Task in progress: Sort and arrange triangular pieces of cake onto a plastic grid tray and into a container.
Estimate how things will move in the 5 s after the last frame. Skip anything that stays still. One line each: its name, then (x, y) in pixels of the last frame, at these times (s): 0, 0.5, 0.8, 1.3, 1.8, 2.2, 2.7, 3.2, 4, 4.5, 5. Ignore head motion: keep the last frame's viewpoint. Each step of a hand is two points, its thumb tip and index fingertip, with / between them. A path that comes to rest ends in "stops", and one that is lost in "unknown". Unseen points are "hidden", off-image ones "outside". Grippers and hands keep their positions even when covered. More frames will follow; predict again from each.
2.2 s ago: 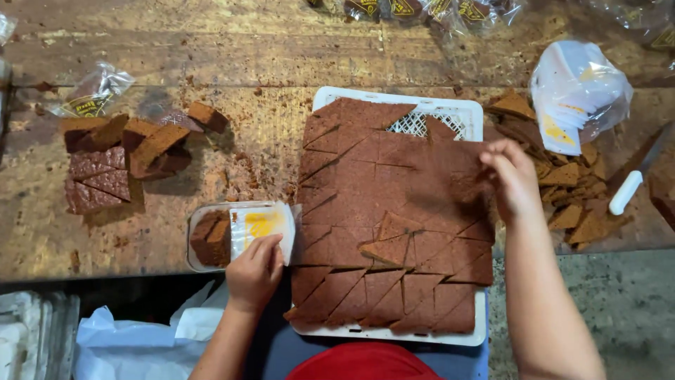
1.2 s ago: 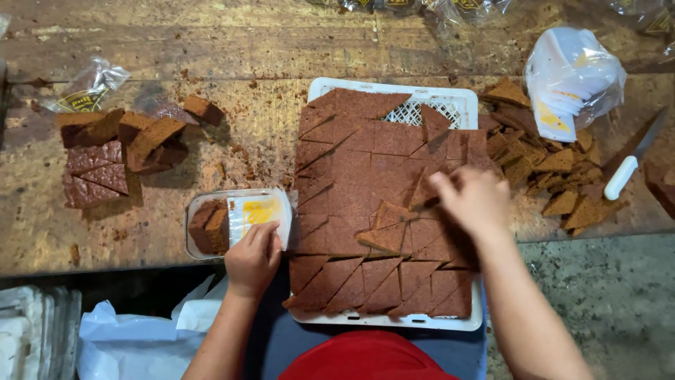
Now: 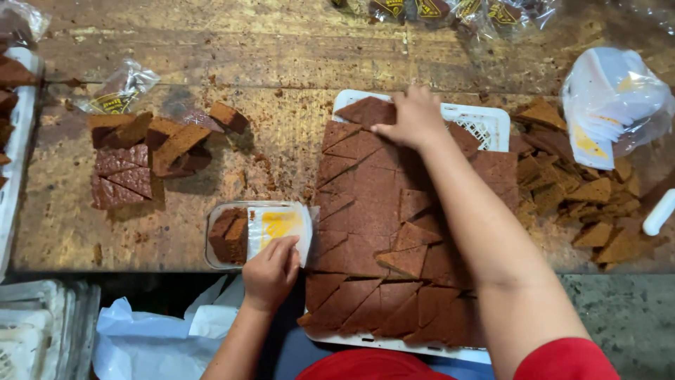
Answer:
triangular cake piece: (462, 138) (462, 138) (462, 138) (462, 138) (462, 138) (462, 138) (462, 138) (462, 138) (462, 138) (397, 196) (417, 303)
triangular cake piece: (366, 112) (421, 158) (493, 218) (350, 275) hidden hidden hidden hidden hidden hidden hidden
long cake wedge: (421, 131) (421, 131) (421, 131) (421, 131) (411, 151) (426, 160) (432, 197) (383, 277) hidden hidden hidden
clear plastic wrapper: hidden hidden hidden hidden hidden hidden (322, 251) (365, 251) hidden hidden hidden
clear plastic wrapper: hidden hidden hidden hidden hidden hidden hidden hidden (297, 248) (309, 233) (409, 299)
triangular cake piece: hidden hidden hidden hidden (442, 325) (442, 325) (442, 325) (442, 325) (442, 325) (442, 325) (448, 307)
left hand: (296, 247)/(299, 238) (296, 245)/(301, 237) (282, 239)/(293, 231) (335, 281)/(354, 244) (302, 262)/(302, 255) (277, 250)/(272, 243) (306, 263)/(318, 255) (364, 315)/(393, 289) (297, 258)/(301, 256) (309, 264)/(322, 238) (336, 268)/(338, 255)
right hand: (379, 127)/(394, 99) (457, 168)/(455, 157) (506, 211)/(519, 200) (392, 306)/(364, 282) (411, 149)/(416, 124) (420, 164)/(432, 151) (439, 205)/(448, 183) (379, 281)/(383, 265) (382, 182)/(382, 164) (404, 211)/(406, 181) (431, 289)/(401, 265)

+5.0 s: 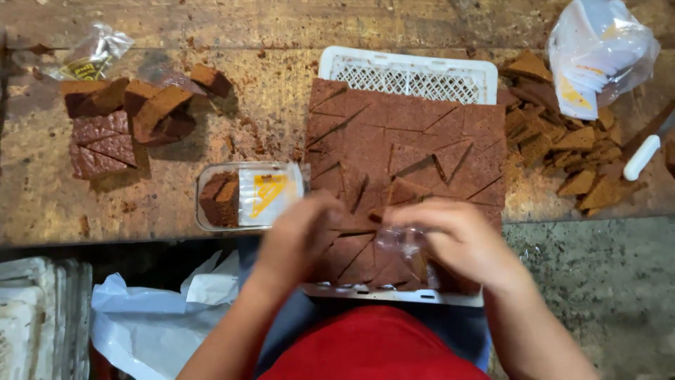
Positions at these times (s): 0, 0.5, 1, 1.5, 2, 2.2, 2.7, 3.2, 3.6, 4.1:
light brown cake slice: hidden hidden hidden hidden hidden hidden (528, 164) (483, 212) stops
clear plastic wrapper: hidden (289, 197) (368, 204) (384, 202) hidden hidden hidden hidden hidden hidden
triangular cake piece: (441, 258) (444, 247) (404, 244) (403, 221) hidden hidden hidden hidden hidden hidden
left hand: (330, 222)/(332, 208) (292, 217)/(297, 209) (372, 261)/(402, 240) (396, 276)/(413, 260) (295, 240)/(308, 221) (291, 244)/(306, 224) (280, 224)/(285, 208) (277, 210)/(279, 204) (267, 219)/(266, 212) (270, 215)/(271, 211)
right hand: (424, 232)/(395, 210) (452, 258)/(449, 243) (388, 246)/(388, 224) (396, 226)/(410, 212) (535, 114)/(573, 107) (509, 121)/(541, 126) (536, 159)/(547, 156) (496, 177)/(511, 170) (402, 156)/(406, 147) (410, 190)/(405, 155)

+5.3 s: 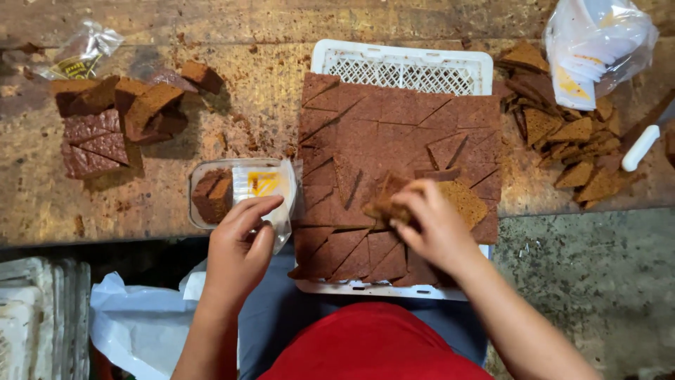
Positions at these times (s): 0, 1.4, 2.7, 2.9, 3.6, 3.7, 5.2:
clear plastic wrapper: (283, 211) (293, 209) (392, 193) hidden hidden hidden hidden
left hand: (264, 222)/(279, 196) (289, 233)/(308, 211) (319, 227)/(336, 199) (286, 204)/(285, 193) (294, 218)/(299, 209) (303, 220)/(311, 204) (288, 211)/(293, 201)
right hand: (399, 224)/(392, 201) (413, 213)/(408, 189) (436, 206)/(431, 185) (439, 200)/(441, 160) (406, 204)/(411, 187) (405, 208)/(409, 194) (454, 155)/(470, 122)

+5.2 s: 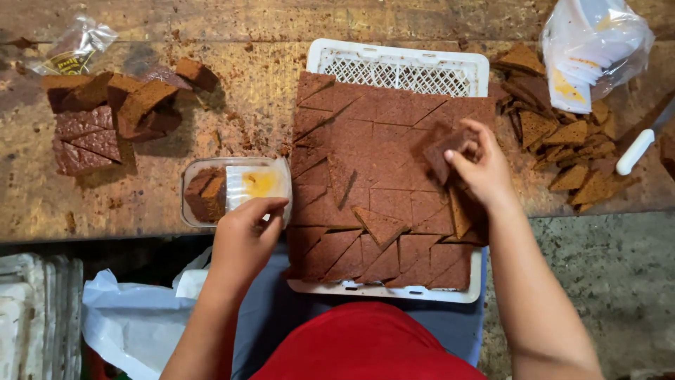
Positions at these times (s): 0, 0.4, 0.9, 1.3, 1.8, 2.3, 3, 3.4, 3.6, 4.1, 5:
triangular cake piece: (381, 226) (381, 226) (381, 226) (381, 226) (381, 226) (381, 226) (381, 226) (381, 226) (381, 226) (381, 226) (385, 200)
thin triangular cake slice: (443, 151) (451, 170) (410, 171) (361, 220) (358, 244) (350, 242) (364, 242) (386, 241) (379, 244) hidden hidden
clear plastic wrapper: hidden (287, 198) (284, 183) (320, 185) (307, 210) (317, 218) (352, 202) (388, 244) (383, 254) (395, 112) hidden
left hand: (280, 212)/(286, 202) (286, 216)/(286, 210) (300, 222)/(315, 193) (334, 239)/(348, 190) (323, 249)/(338, 198) (319, 253)/(328, 198) (355, 263)/(368, 216) (353, 263)/(339, 216) (359, 260)/(344, 205) (281, 216)/(267, 209) (273, 220)/(274, 211)
right hand: (449, 157)/(465, 125) (454, 172)/(453, 153) (423, 187)/(426, 166) (368, 241)/(370, 228) (369, 271)/(361, 271) (369, 284)/(359, 280) (371, 253)/(368, 244) (410, 240)/(413, 235) (400, 255)/(402, 245) (471, 241)/(441, 206) (399, 222)/(400, 199)

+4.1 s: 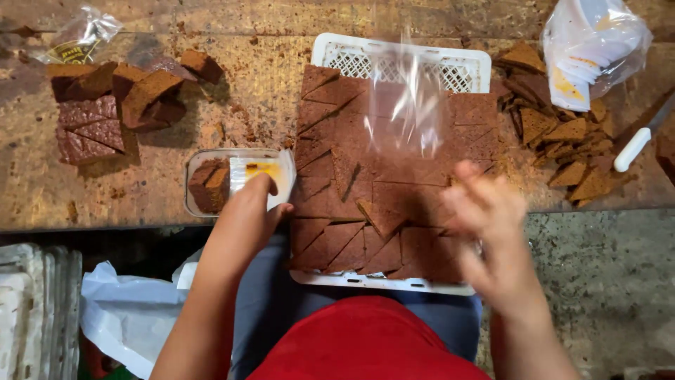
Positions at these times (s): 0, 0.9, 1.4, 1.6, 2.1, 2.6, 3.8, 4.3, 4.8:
triangular cake piece: (382, 218) (390, 191) (391, 223) (371, 220) (424, 254) hidden hidden hidden hidden
narrow cake sliver: (345, 173) (345, 173) (345, 173) (345, 173) (345, 173) (345, 173) (332, 188) (364, 210) hidden
clear plastic wrapper: hidden (278, 183) (312, 178) (350, 176) (424, 259) hidden hidden hidden hidden
clear plastic wrapper: hidden hidden hidden hidden hidden (279, 179) (287, 182) (360, 207) hidden
left hand: (287, 206)/(272, 198) (279, 209)/(280, 200) (328, 226)/(344, 191) (356, 236)/(378, 192) (335, 226)/(353, 216) (280, 193)/(281, 188) (289, 207)/(296, 167) (363, 273)/(396, 241) (276, 200)/(283, 194)
right hand: (477, 229)/(449, 193) (402, 214)/(404, 191) (414, 241)/(425, 220) (382, 243)/(386, 225) (437, 228)/(390, 220) (526, 134)/(545, 124) (338, 200)/(346, 169) (360, 218)/(362, 195) (421, 143)/(427, 103)

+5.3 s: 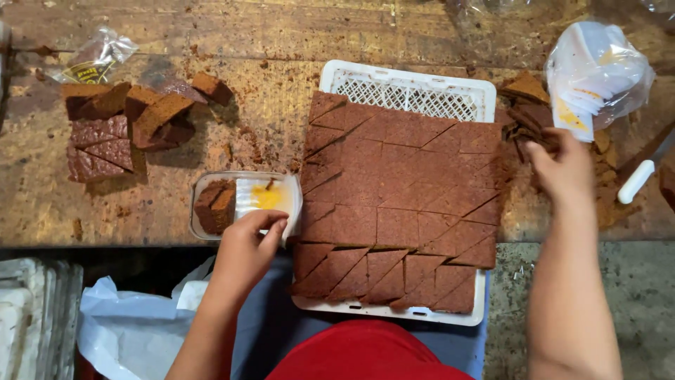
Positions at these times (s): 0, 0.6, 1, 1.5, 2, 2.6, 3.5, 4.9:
triangular cake piece: (479, 137) (456, 134) (406, 182) (386, 227) (316, 297) hidden hidden hidden
clear plastic wrapper: hidden (281, 202) (313, 208) (357, 208) (318, 289) hidden hidden hidden
left hand: (280, 224)/(285, 219) (296, 232)/(298, 225) (319, 233)/(332, 207) (357, 259)/(387, 225) (312, 255)/(329, 241) (286, 221)/(284, 216) (290, 223)/(289, 221) (286, 225)/(293, 213)
right hand: (526, 146)/(538, 135) (464, 139)/(479, 130) (415, 197)/(418, 179) (365, 235)/(390, 224) (403, 248)/(419, 234) (402, 229)/(400, 208) (317, 106)/(326, 78) (333, 127)/(325, 106)

